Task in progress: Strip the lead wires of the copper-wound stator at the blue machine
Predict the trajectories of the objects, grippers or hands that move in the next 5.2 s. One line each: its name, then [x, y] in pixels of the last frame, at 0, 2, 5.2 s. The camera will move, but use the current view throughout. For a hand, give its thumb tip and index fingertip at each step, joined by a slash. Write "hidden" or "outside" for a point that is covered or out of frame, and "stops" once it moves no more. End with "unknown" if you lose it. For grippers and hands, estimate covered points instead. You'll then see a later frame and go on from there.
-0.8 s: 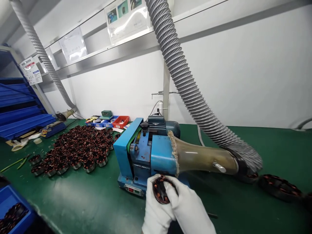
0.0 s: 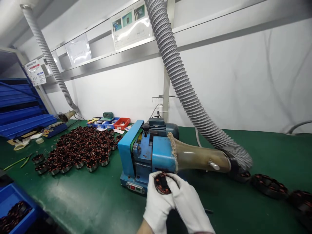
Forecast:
copper-wound stator: [164, 183] outside outside
left hand: [170, 180]/[159, 174] outside/[165, 214] outside/[164, 212]
right hand: [168, 174]/[162, 175] [186, 197]/[183, 202] [208, 213]/[198, 205]

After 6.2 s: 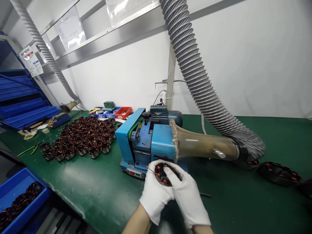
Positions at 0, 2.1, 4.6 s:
copper-wound stator: [166, 174] [164, 185] [164, 181]
left hand: [178, 181]/[163, 163] [170, 181]/[161, 171] [172, 182]/[159, 166]
right hand: [165, 166]/[161, 163] [162, 174]/[159, 170] [163, 169]/[161, 166]

